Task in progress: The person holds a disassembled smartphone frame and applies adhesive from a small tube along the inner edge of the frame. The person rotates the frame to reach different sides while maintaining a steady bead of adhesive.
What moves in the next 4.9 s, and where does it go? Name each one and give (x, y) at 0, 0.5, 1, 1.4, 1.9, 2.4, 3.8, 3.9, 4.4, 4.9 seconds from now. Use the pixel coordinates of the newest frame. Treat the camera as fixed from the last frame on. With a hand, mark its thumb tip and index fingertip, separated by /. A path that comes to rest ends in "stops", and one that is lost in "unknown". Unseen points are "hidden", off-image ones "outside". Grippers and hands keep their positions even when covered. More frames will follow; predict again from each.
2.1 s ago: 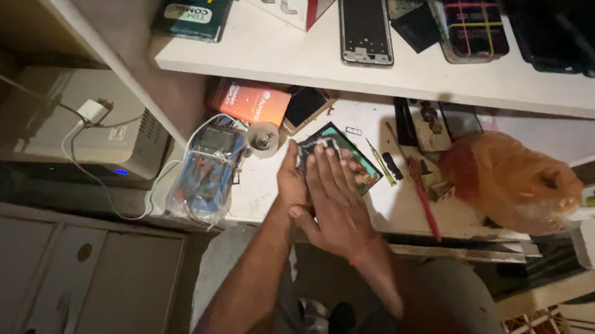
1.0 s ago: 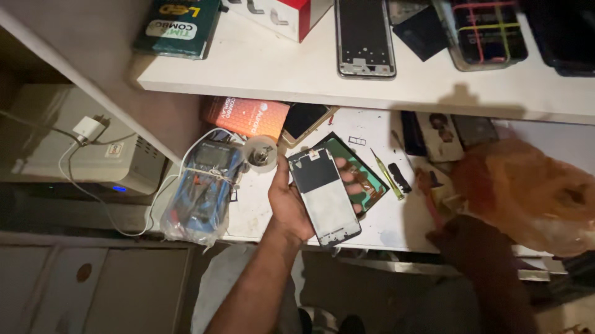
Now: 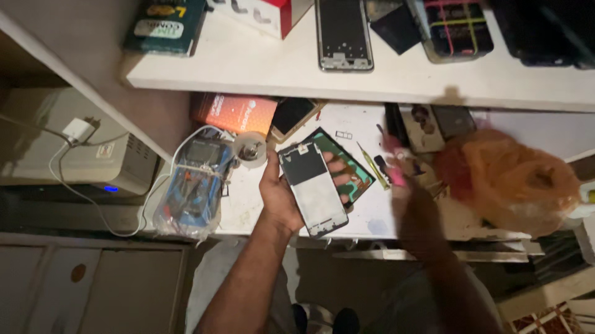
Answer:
disassembled smartphone frame: (313, 188) (304, 185) (315, 191) (321, 196) (313, 192) (285, 178) (301, 180) (305, 183) (311, 190) (312, 192)
pink toothbrush: (396, 169) (369, 172) (344, 176) (338, 173) (345, 175) (345, 205) (304, 196) (303, 188) (319, 166) (319, 175)
left hand: (266, 151)/(330, 155) (255, 150)/(318, 147) (276, 149)/(339, 165) (289, 150)/(343, 168) (277, 149)/(335, 166) (233, 149)/(293, 139) (263, 158)/(313, 144) (271, 156)/(319, 148) (282, 155)/(326, 154) (284, 156)/(321, 151)
right hand: (406, 190)/(394, 189) (382, 194)/(378, 184) (366, 204)/(357, 176) (363, 201)/(351, 172) (365, 203)/(358, 177) (372, 227)/(355, 202) (332, 220)/(315, 192) (329, 213)/(313, 186) (341, 192)/(329, 164) (336, 196)/(327, 170)

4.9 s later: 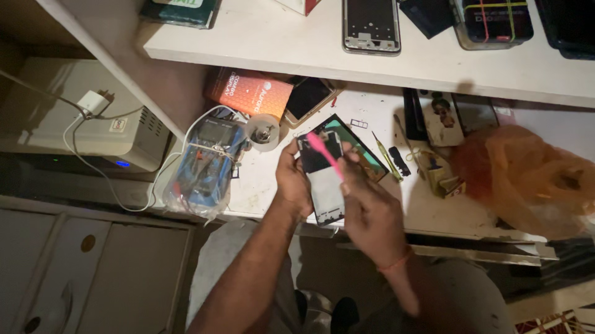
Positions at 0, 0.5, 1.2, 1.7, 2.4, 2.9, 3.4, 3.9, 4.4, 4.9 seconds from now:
disassembled smartphone frame: (324, 179) (306, 168) (311, 171) (309, 177) (306, 178) (305, 182) (294, 174) stops
pink toothbrush: (333, 162) (406, 161) stops
yellow adhesive tube: (442, 180) (442, 180) (442, 180) (442, 180) (443, 178) (444, 184) (445, 192) (446, 191) (377, 189) (366, 202)
small blue tube cap: hidden hidden hidden hidden hidden hidden hidden hidden (351, 202) (352, 224)
left hand: (297, 142)/(335, 139) (269, 141)/(316, 132) (270, 137)/(316, 138) (270, 140)/(295, 142) (283, 158)/(279, 149) (282, 176)/(275, 174) (288, 176)/(274, 156) (300, 166)/(286, 150) (344, 176)/(332, 149) (365, 184)/(365, 178)
right hand: (348, 186)/(340, 159) (408, 173)/(405, 151) (467, 175)/(470, 159) (428, 188)/(451, 184) (418, 180)/(436, 178) (428, 185)/(446, 187) (426, 180)/(438, 188) (429, 184)/(443, 178) (386, 177)/(387, 158) (374, 179)/(376, 171)

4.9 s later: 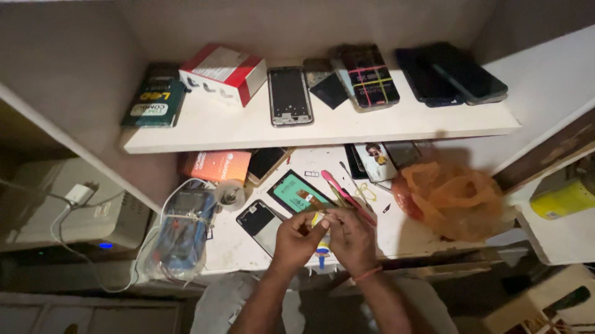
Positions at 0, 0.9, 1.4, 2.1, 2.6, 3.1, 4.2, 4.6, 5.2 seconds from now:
yellow adhesive tube: (322, 237) (311, 229) (315, 231) (324, 210) (330, 205) (318, 225) (329, 206) stops
small blue tube cap: (322, 262) (305, 255) (306, 254) (310, 233) (313, 219) (309, 248) (311, 213) stops
left hand: (327, 222)/(327, 218) (305, 216)/(312, 213) (308, 211)/(313, 233) (323, 227)/(316, 204) (312, 222)/(312, 201) (313, 212)/(318, 228) (317, 217)/(316, 207) (305, 206)/(317, 221) (313, 215)/(307, 207)
right hand: (331, 216)/(331, 209) (315, 222)/(316, 210) (320, 223)/(321, 218) (336, 210)/(338, 206) (343, 205)/(346, 201) (323, 220)/(322, 212) (340, 205)/(334, 201) (342, 204)/(333, 198) (343, 203)/(337, 195)

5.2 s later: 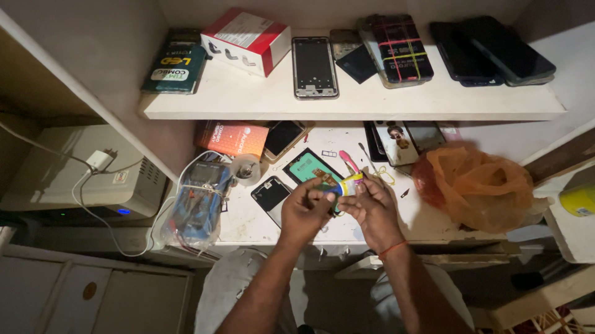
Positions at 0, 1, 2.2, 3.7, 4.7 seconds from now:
left hand: (328, 196)/(322, 188) (328, 195)/(329, 193) (314, 186)/(325, 206) (326, 195)/(329, 197) (327, 198)/(328, 197)

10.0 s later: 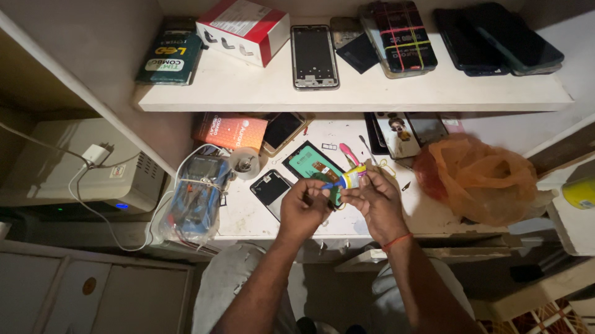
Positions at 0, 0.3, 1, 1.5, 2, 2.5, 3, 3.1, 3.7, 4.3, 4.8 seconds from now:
disassembled smartphone frame: (271, 192) (271, 192) (271, 192) (271, 192) (271, 192) (271, 192) (286, 203) (285, 202) (291, 197) (291, 197) (306, 202)
yellow adhesive tube: (352, 178) (353, 177) (354, 178) (355, 178) (358, 176) (354, 176) (335, 187) (320, 198) (336, 187) (362, 178) (364, 163)
small blue tube cap: (327, 186) (330, 186) (327, 186) (325, 185) (288, 172) (267, 185) (246, 197) stops
left hand: (327, 192)/(326, 187) (326, 191)/(325, 189) (322, 186)/(324, 197) (319, 183)/(321, 198) (280, 172)/(284, 179) (250, 197)/(240, 197) (273, 196)/(265, 196) (274, 196)/(262, 195) (281, 192)/(278, 193) (279, 189)/(283, 182) (296, 179)/(317, 175)
right hand: (362, 178)/(355, 177) (363, 177)/(356, 176) (364, 176)/(355, 176) (365, 176)/(356, 175) (368, 177)/(361, 168) (364, 176)/(357, 171) (345, 187)/(340, 183) (333, 195)/(325, 192) (346, 188)/(340, 183) (377, 176)/(366, 170) (378, 165)/(371, 158)

